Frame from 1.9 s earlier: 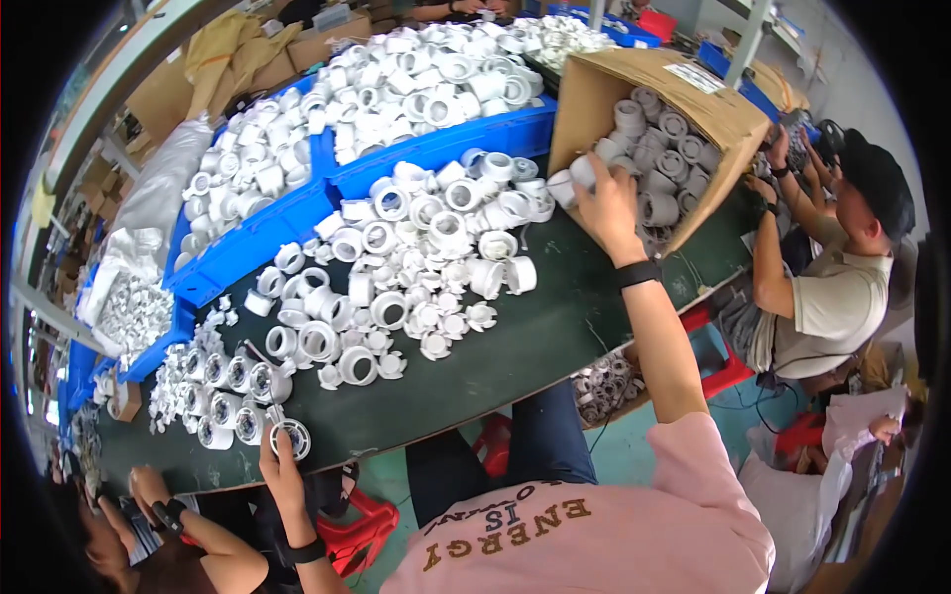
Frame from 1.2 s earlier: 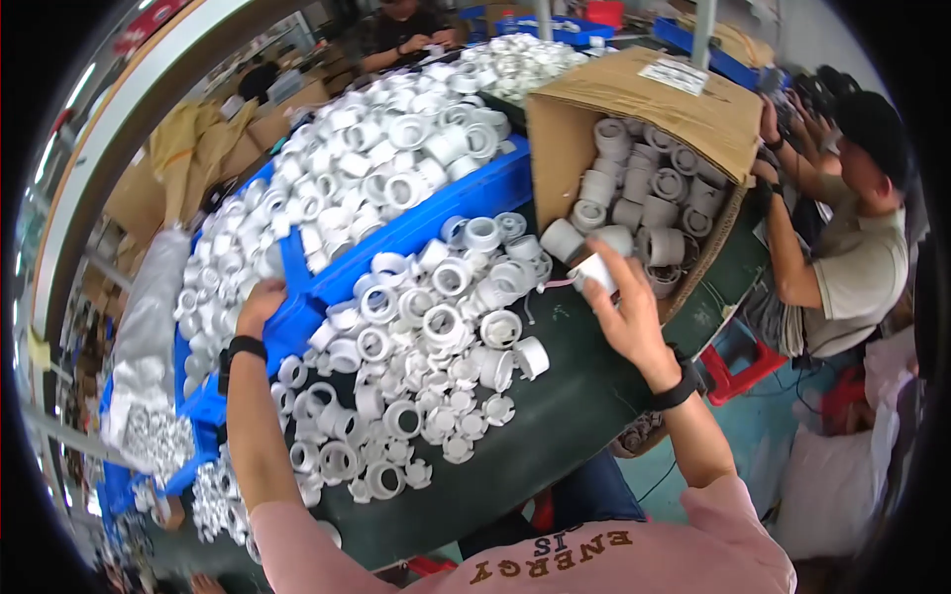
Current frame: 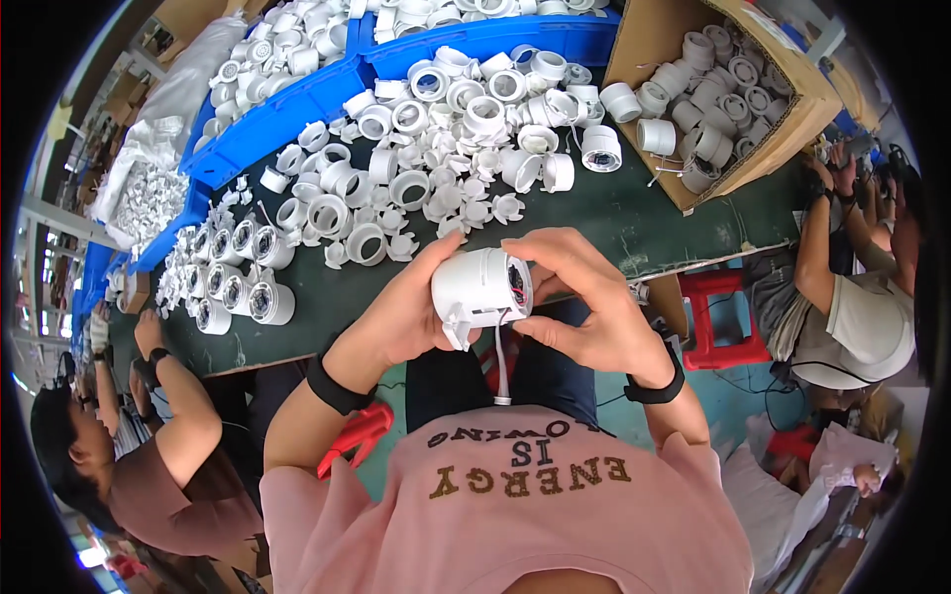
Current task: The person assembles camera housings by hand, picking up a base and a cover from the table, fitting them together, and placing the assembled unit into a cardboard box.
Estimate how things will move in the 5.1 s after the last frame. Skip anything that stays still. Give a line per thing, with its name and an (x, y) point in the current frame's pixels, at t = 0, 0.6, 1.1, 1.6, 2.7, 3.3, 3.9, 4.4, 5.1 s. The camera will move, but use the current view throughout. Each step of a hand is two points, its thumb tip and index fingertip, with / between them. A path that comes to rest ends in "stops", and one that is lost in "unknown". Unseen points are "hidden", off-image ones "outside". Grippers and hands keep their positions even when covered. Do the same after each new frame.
white wired camera module: (507, 285) (500, 289) (483, 286) (473, 286) hidden hidden hidden hidden hidden
white housing cover: (461, 291) (467, 294) (452, 289) (441, 289) hidden hidden hidden hidden hidden
white wired camera module: (600, 148) (600, 148) (600, 148) (600, 148) (617, 192) (622, 197) (472, 278) (454, 331) (261, 303)
white housing cover: hidden hidden hidden hidden hidden (290, 72) (421, 286) (432, 329) (283, 306)
left hand: (453, 231)/(502, 262) (428, 258)/(475, 251) (419, 256)/(461, 249) (412, 263)/(442, 257) (261, 142)/(246, 140) (295, 48)/(291, 63) (411, 264)/(419, 217) (424, 348)/(412, 277) (265, 297)/(267, 296)
right hand: (524, 328)/(514, 243) (497, 332)/(505, 260) (474, 324)/(495, 268) (462, 319)/(491, 273) (606, 216)/(624, 183) (615, 221)/(637, 185) (473, 332)/(491, 237) (460, 368)/(466, 288) (655, 149)/(650, 106)

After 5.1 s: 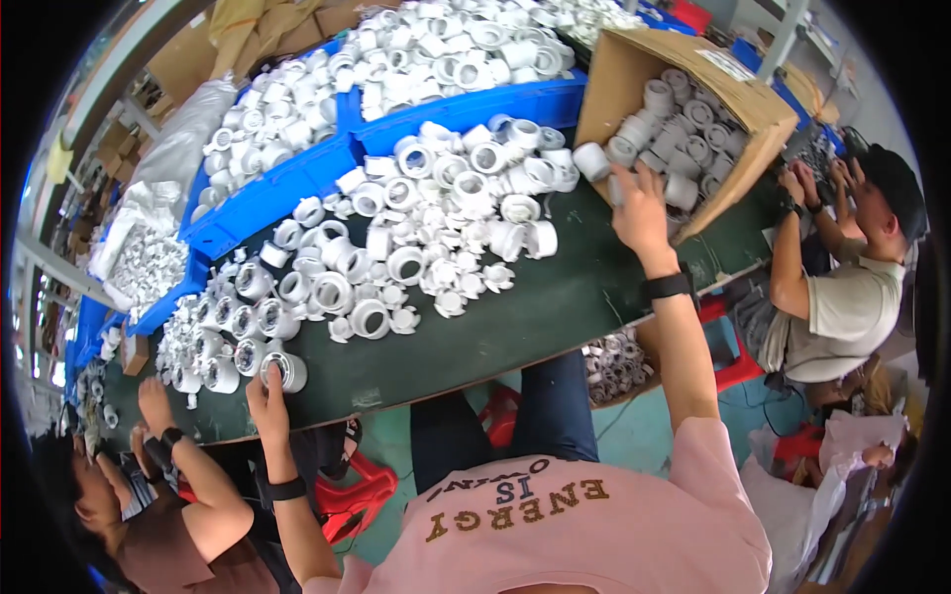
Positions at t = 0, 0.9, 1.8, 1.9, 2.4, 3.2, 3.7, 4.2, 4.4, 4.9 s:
white wired camera module: (624, 186) (588, 263) (519, 335) (514, 356) (511, 333) (249, 355) hidden hidden hidden hidden
white housing cover: hidden (324, 121) (479, 338) (477, 360) (480, 331) (256, 361) hidden hidden hidden hidden
white wired camera module: hidden (670, 222) (670, 222) (670, 222) (670, 222) (666, 206) (581, 261) (575, 255) (586, 256) (511, 346)
white housing cover: hidden hidden hidden hidden hidden hidden hidden (237, 140) (366, 176) (483, 351)
left hand: (279, 366)/(279, 364) (331, 134)/(319, 111) (460, 316)/(477, 300) (460, 340)/(477, 316) (435, 335)/(446, 297) (269, 347)/(257, 343) (300, 156)/(279, 146) (272, 135)/(251, 131) (346, 150)/(370, 162) (471, 308)/(494, 328)
right hand: (631, 207)/(624, 168) (578, 282)/(598, 248) (529, 374)/(527, 296) (520, 399)/(517, 319) (501, 373)/(522, 308) (649, 221)/(652, 192) (588, 273)/(596, 244) (584, 277)/(594, 246) (587, 287)/(596, 244) (511, 392)/(518, 317)

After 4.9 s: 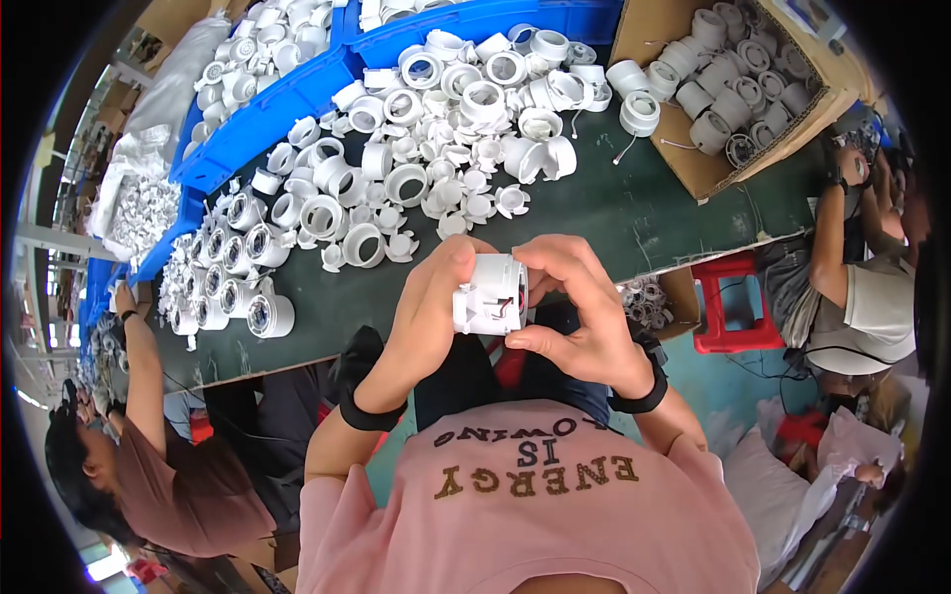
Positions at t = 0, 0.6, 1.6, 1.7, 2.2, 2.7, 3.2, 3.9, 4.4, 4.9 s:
white wired camera module: (508, 293) (406, 284) hidden hidden hidden hidden hidden hidden hidden hidden
white housing cover: (475, 294) (392, 279) hidden hidden hidden hidden hidden hidden hidden hidden
white wired camera module: (639, 113) (639, 113) (604, 220) (614, 223) (531, 233) (446, 302) (452, 334) (294, 339) (265, 341) (257, 325)
white housing cover: hidden hidden hidden hidden (391, 154) (408, 295) (420, 335) (288, 334) (283, 343) (274, 326)
left hand: (461, 242)/(492, 264) (391, 279)/(393, 261) (304, 54)/(282, 44) (308, 60)/(285, 57) (357, 115)/(384, 121) (376, 298)/(392, 244) (412, 370)/(387, 290) (281, 332)/(286, 323) (250, 332)/(252, 328) (240, 322)/(240, 321)
right hand: (507, 347)/(520, 255) (522, 255)/(519, 190) (590, 239)/(622, 195) (594, 243)/(633, 208) (545, 249)/(552, 195) (464, 343)/(460, 255) (474, 364)/(459, 292) (658, 97)/(698, 77) (735, 76)/(763, 69) (703, 93)/(719, 68)

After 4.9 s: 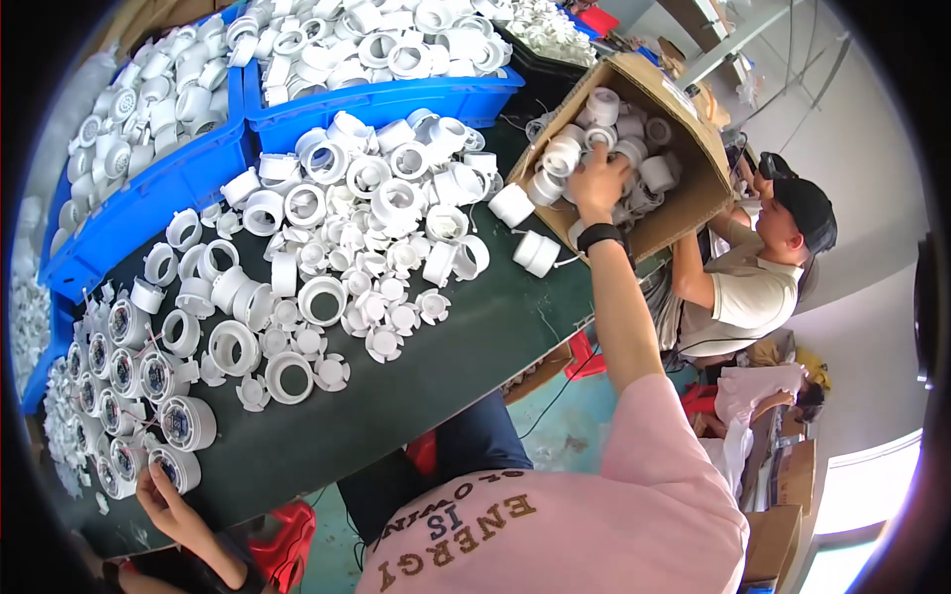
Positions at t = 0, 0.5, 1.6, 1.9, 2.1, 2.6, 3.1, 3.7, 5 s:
white wired camera module: hidden (569, 234) (553, 261) (565, 258) (555, 260) (556, 248) (513, 335) (484, 386) hidden
white housing cover: hidden hidden hidden hidden (158, 151) (151, 148) (451, 348) (443, 395) hidden
white wired camera module: hidden (598, 254) (598, 254) (598, 254) (598, 254) (598, 254) (598, 254) (598, 254) (571, 285)
left hand: (152, 471)/(148, 467) (513, 409)/(517, 375) (155, 161)/(149, 144) (182, 166)/(165, 164) (174, 147)/(146, 137) (178, 110)/(179, 125) (500, 389)/(464, 308) (494, 401)/(472, 354) (202, 134)/(178, 117)
right hand: (579, 166)/(596, 143) (526, 191)/(536, 174) (546, 264)/(553, 228) (549, 266)/(569, 244) (546, 271)/(568, 246) (550, 247)/(565, 219) (542, 373)/(541, 330) (507, 413)/(486, 357) (561, 297)/(580, 271)

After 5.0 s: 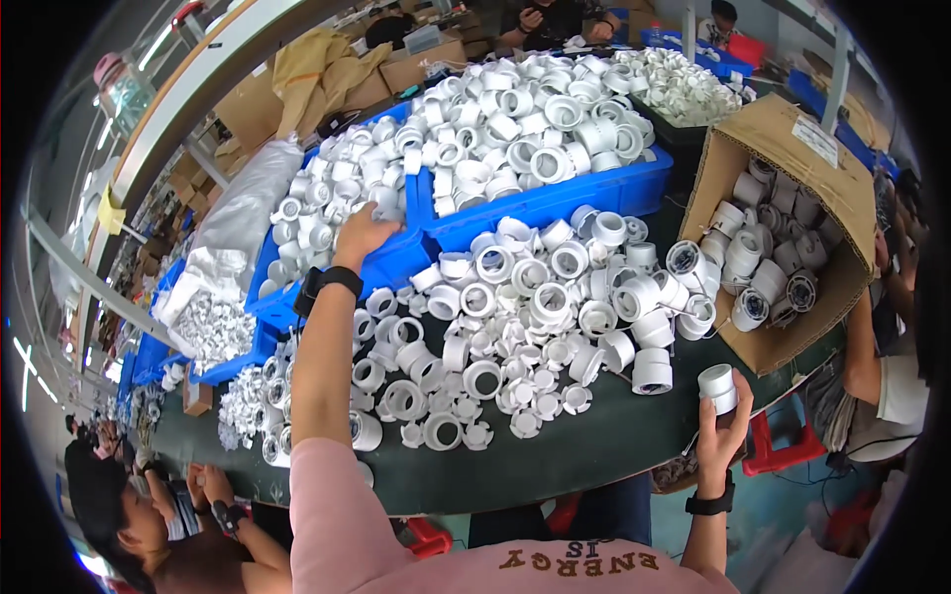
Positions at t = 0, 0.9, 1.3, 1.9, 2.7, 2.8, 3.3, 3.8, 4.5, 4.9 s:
white wired camera module: (718, 389) (552, 496) (534, 529) (420, 495) (375, 469) stops
white housing cover: (383, 212) (515, 478) (513, 527) (409, 487) (389, 470) stops
white wired camera module: (651, 371) (651, 371) (651, 371) (651, 371) (661, 410) (660, 411) (658, 411) (656, 406) (579, 420) (575, 479)
white housing cover: hidden hidden hidden hidden hidden hidden (336, 225) (361, 233) (540, 371) (546, 485)
white housing cover: hidden hidden hidden hidden hidden hidden hidden (392, 243) (430, 291) (456, 323)
left hand: (395, 228)/(374, 210) (476, 464)/(502, 439) (497, 519)/(511, 491) (408, 488)/(408, 472) (346, 235)/(352, 218) (336, 243)/(339, 224) (343, 226)/(344, 228) (376, 232)/(351, 219) (527, 384)/(530, 338) (517, 444)/(545, 418)
right hand: (707, 401)/(731, 374) (538, 525)/(550, 462) (531, 549)/(543, 488) (597, 471)/(596, 437) (647, 432)/(678, 391) (643, 437)/(681, 396) (634, 439)/(677, 398) (643, 426)/(674, 388) (583, 442)/(601, 386) (568, 498)/(581, 448)

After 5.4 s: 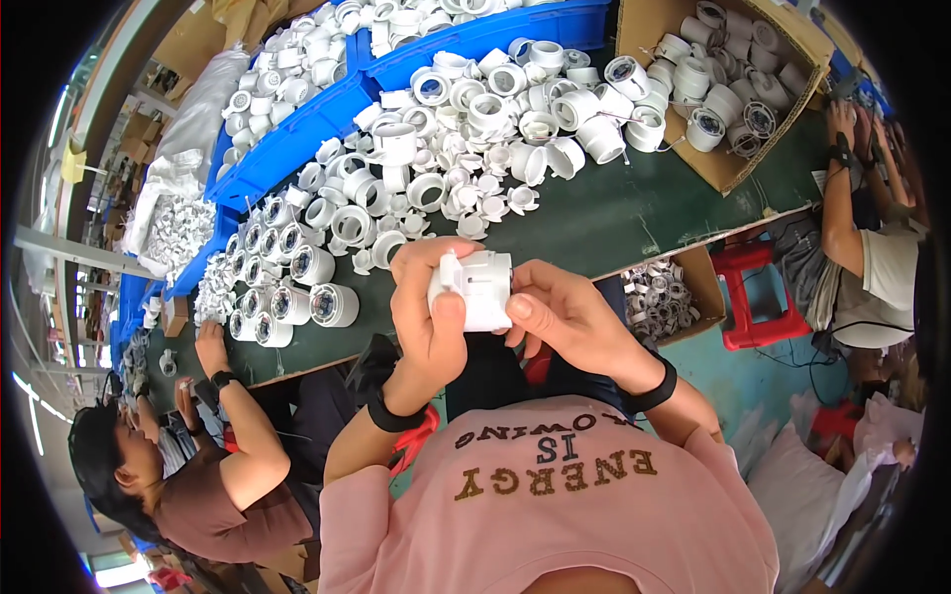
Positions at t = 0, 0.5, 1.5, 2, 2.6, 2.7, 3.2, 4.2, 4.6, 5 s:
white wired camera module: (498, 290) (487, 317) (343, 314) (325, 285) stops
white housing cover: (464, 291) (457, 310) (335, 308) (341, 285) stops
white wired camera module: (600, 138) (600, 138) (603, 139) (620, 161) (607, 190) (617, 191) (621, 198) (505, 289) (503, 307) (496, 243)
white housing cover: hidden hidden hidden hidden hidden hidden hidden (482, 343) (485, 341) (485, 267)
left hand: (444, 286)/(458, 246) (424, 298)/(451, 264) (332, 307)/(336, 302) (302, 183)/(292, 183) (332, 88)/(328, 86) (338, 83)/(334, 84) (367, 84)/(364, 84) (499, 299)/(533, 250) (437, 306)/(495, 296) (483, 258)/(470, 229)
right hand: (511, 304)/(506, 292) (507, 346)/(485, 271) (605, 159)/(613, 126) (612, 172)/(639, 143) (608, 206)/(635, 190) (619, 202)/(641, 186) (623, 196)/(636, 172) (519, 318)/(486, 267) (535, 349)/(508, 301) (520, 286)/(512, 243)

